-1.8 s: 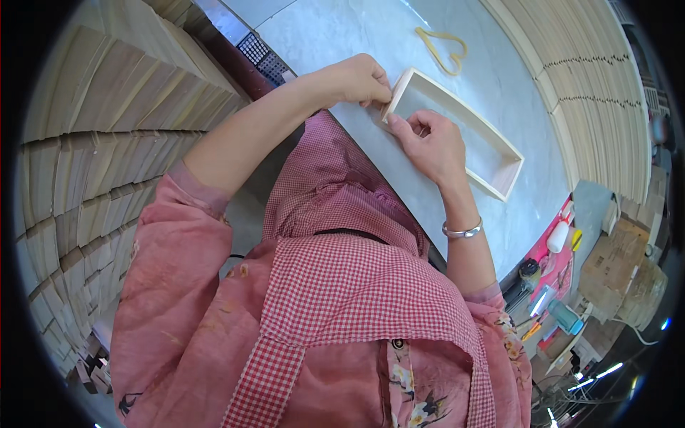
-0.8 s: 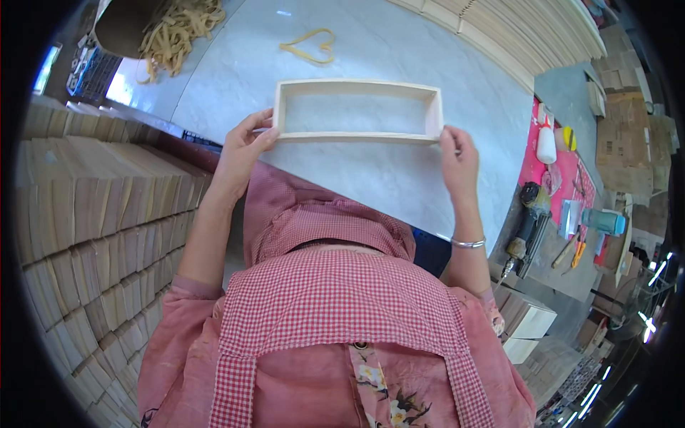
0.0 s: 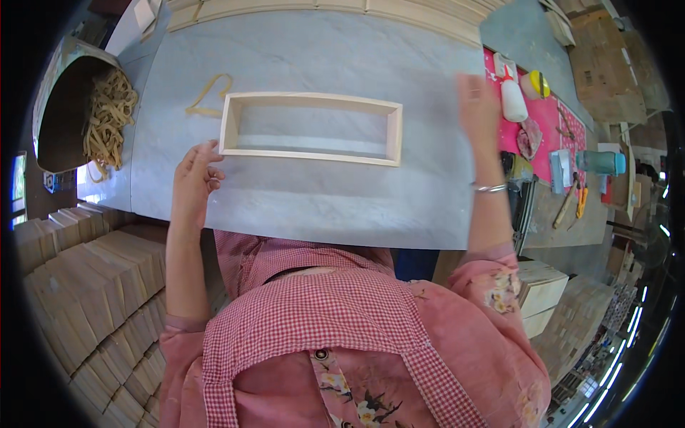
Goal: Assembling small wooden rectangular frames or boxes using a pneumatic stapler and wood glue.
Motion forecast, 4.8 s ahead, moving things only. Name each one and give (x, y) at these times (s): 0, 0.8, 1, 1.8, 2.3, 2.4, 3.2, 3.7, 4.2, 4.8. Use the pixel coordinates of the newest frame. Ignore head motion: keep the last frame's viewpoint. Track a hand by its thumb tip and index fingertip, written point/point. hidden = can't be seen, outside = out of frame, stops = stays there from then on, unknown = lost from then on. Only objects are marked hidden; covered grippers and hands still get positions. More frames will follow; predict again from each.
rectangular wooden frame: (311, 128) (314, 137) (311, 144) stops
white glue bottle with red nozzle: (513, 100) (479, 92) (348, 148) (274, 169) (275, 136) (294, 131) (439, 132) (460, 149) (451, 188) (299, 206)
left hand: (210, 148)/(220, 152) (306, 175)/(311, 157) (312, 201)/(313, 180) (326, 216)/(319, 193) (324, 217)/(317, 196) (324, 217)/(317, 197) (320, 217)/(312, 201) unknown
right hand: (458, 83)/(466, 93) (504, 103)/(506, 95) (377, 143)/(391, 108) (291, 171)/(295, 123) (290, 138)/(300, 94) (309, 134)/(322, 92) (440, 133)/(467, 108) (463, 151)/(489, 128) (455, 192)/(480, 165) (311, 210)/(327, 169)

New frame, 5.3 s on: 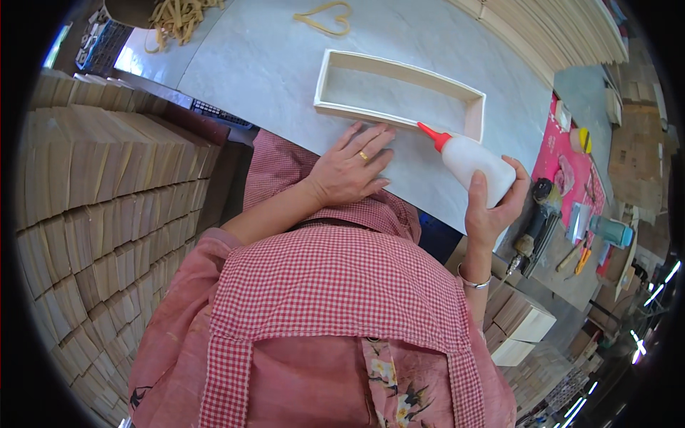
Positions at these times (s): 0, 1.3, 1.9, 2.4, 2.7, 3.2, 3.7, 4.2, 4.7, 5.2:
rectangular wooden frame: (401, 94) (401, 94) (401, 94) (401, 94) (401, 94) (401, 94) (401, 94) (396, 110) (391, 126) (387, 125)
white glue bottle with red nozzle: (474, 166) (562, 152) stops
thin rectangular wooden panel: hidden (532, 322) (530, 327) (575, 207) (393, 89) (388, 88) (385, 91) (391, 96) (405, 98) (402, 97)
left hand: (386, 181)/(389, 154) (364, 176)/(369, 151) (365, 173)/(373, 152) (380, 172)/(393, 149) (330, 104)/(342, 97) (316, 113)/(313, 94) (315, 115)/(310, 102) (311, 113)/(307, 101) (305, 112)/(304, 101) (295, 111)/(296, 100)
right hand: (476, 175)/(505, 159) (562, 152)/(566, 165) (539, 310)/(529, 330) (543, 255)/(574, 240) (450, 159)/(457, 88) (446, 130)/(442, 71) (440, 132)/(435, 79) (459, 125)/(466, 91) (476, 156)/(478, 150) (473, 146)/(469, 145)

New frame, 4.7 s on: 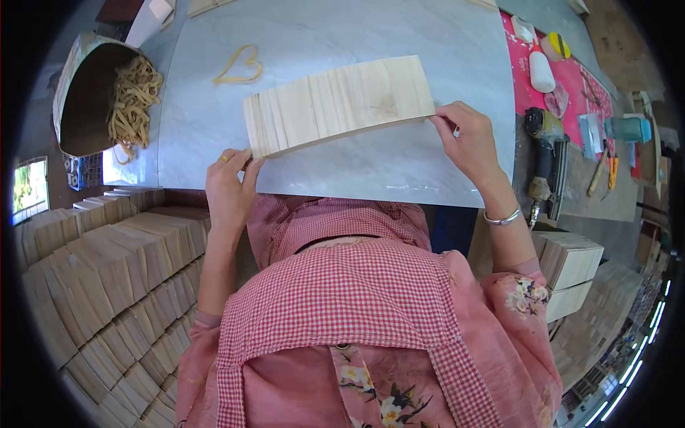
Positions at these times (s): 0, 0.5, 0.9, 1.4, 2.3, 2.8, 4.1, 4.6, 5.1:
rectangular wooden frame: (342, 135) (337, 136) (335, 139) (330, 144) hidden hidden hidden hidden hidden
yellow and black pneumatic stapler: (544, 152) (544, 152) (544, 152) (544, 152) (544, 152) (544, 152) (547, 145) (517, 144) (487, 129)
left hand: (259, 163)/(254, 154) (251, 166)/(248, 156) (249, 168)/(245, 159) (245, 172)/(241, 163) (380, 130)/(368, 104) (383, 126)/(366, 108) (403, 114)/(390, 90) (409, 109)/(398, 83) (411, 110)/(400, 87)
right hand: (441, 122)/(440, 116) (433, 113)/(429, 114) (427, 110)/(425, 116) (423, 90)/(419, 92) (414, 78)/(415, 80) (423, 85)/(422, 89) (535, 155)/(555, 152) (516, 153)/(525, 155) (488, 150)/(499, 149)

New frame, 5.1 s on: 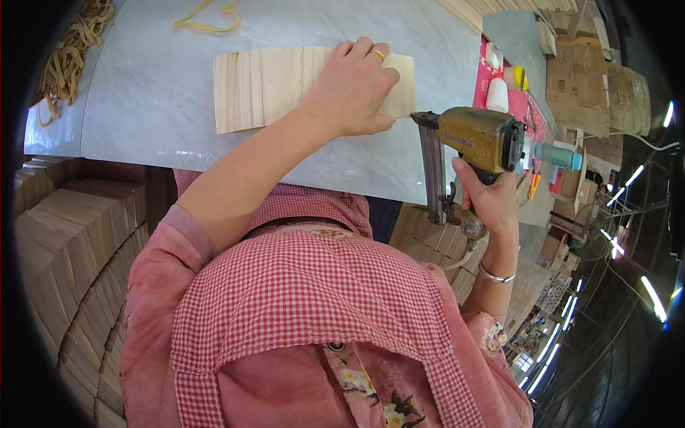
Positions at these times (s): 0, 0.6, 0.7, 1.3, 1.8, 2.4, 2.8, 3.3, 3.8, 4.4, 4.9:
rectangular wooden frame: hidden hidden hidden hidden hidden (353, 115) (352, 115) (281, 103) (287, 106) (284, 99) (277, 97)
thin rectangular wooden panel: (314, 87) (314, 90) (315, 90) (314, 91) (317, 88) (345, 79) (346, 78) (355, 74) (354, 73) (332, 64) (324, 77)
yellow and black pneumatic stapler: (474, 152) (476, 124) (476, 123) (475, 82) (486, 89) (462, 133) (457, 133) (410, 147) (382, 151) (352, 109) (357, 55)
left hand: (386, 107)/(382, 82) (385, 107)/(381, 84) (386, 107)/(381, 84) (386, 113)/(381, 87) (340, 122)/(347, 75) (299, 111)/(299, 77) (302, 110)/(300, 76) (292, 125)/(283, 86) (297, 119)/(285, 81) (300, 124)/(280, 82) (277, 117)/(250, 98)
right hand: (458, 163)/(464, 163) (459, 135)/(465, 136) (460, 134)/(465, 136) (466, 94)/(470, 103) (473, 98)/(478, 108) (447, 147)/(456, 142) (442, 152)/(452, 144) (403, 170)/(416, 142) (370, 169)/(388, 168) (358, 141)/(374, 119) (367, 94)/(386, 78)

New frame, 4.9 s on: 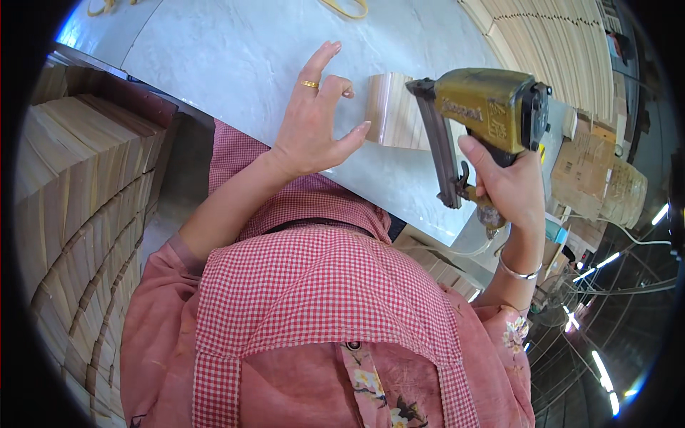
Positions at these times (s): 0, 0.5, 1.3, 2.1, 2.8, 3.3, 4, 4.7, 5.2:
rectangular wooden frame: (375, 108) (375, 108) (363, 99) (361, 95) (427, 96) (376, 66) hidden hidden hidden
thin rectangular wooden panel: (425, 113) (425, 113) (432, 121) (439, 123) (425, 72) (380, 74) hidden hidden hidden
yellow and black pneumatic stapler: (482, 123) (484, 101) (532, 139) (543, 157) (494, 215) (520, 243) stops
left hand: (361, 124)/(350, 97) (353, 122)/(346, 101) (428, 137)/(440, 115) (426, 141)/(439, 116) (401, 86)/(406, 83) (307, 159)/(330, 137) unknown
right hand: (461, 146)/(472, 137) (464, 125)/(474, 125) (501, 151)/(504, 150) (505, 160)/(506, 163) (480, 214)/(488, 213) (399, 150)/(411, 137) (399, 131)/(402, 126) (398, 143)/(401, 137) (471, 93)/(485, 83)

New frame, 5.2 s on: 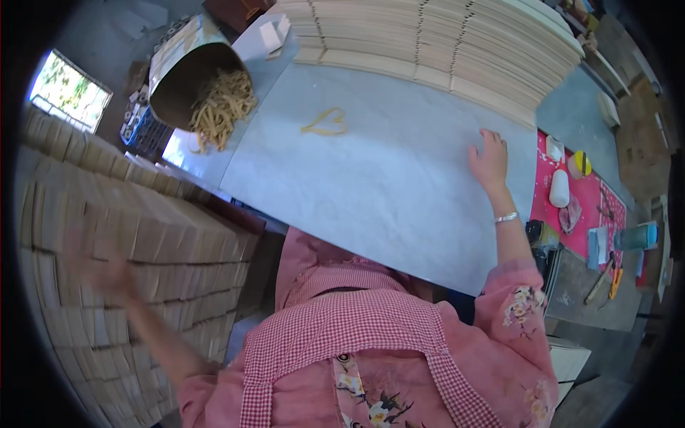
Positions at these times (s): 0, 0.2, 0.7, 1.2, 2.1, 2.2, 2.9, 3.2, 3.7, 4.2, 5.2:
yellow and black pneumatic stapler: (542, 246) (542, 246) (542, 246) (542, 246) (542, 246) (542, 246) (542, 246) (542, 246) (542, 246) (540, 251) (554, 263)
heart-shaped tan rubber band: (326, 123) (326, 123) (252, 125) (258, 129) hidden hidden hidden hidden hidden hidden hidden
long grooved wooden strip: (412, 74) (417, 77) (415, 77) (400, 77) (377, 111) (381, 127) (392, 135) (387, 164) (386, 192) (388, 186) (395, 176)
long pale grooved wooden strip: hidden hidden hidden hidden hidden hidden hidden (384, 174) (400, 156) stops
long grooved wooden strip: hidden hidden hidden hidden hidden hidden (390, 146) (404, 135) stops
left hand: (94, 246)/(74, 236) (276, 182)/(285, 151) (238, 123)/(242, 115) (240, 142)/(238, 122) (266, 101)/(274, 79) (310, 115)/(329, 89) (304, 138)/(311, 114) (293, 164)/(300, 134) (280, 196)/(284, 168) (281, 184)/(290, 165) (281, 162)/(261, 134)
right hand: (473, 147)/(479, 131) (490, 122)/(494, 108) (533, 120)/(535, 130) (513, 105)/(521, 112) (497, 200)/(502, 179) (500, 225)/(506, 203) (500, 170)/(494, 147) (497, 199)/(493, 174) (489, 211)/(491, 189) (533, 263)/(546, 261) (528, 218)/(535, 211)

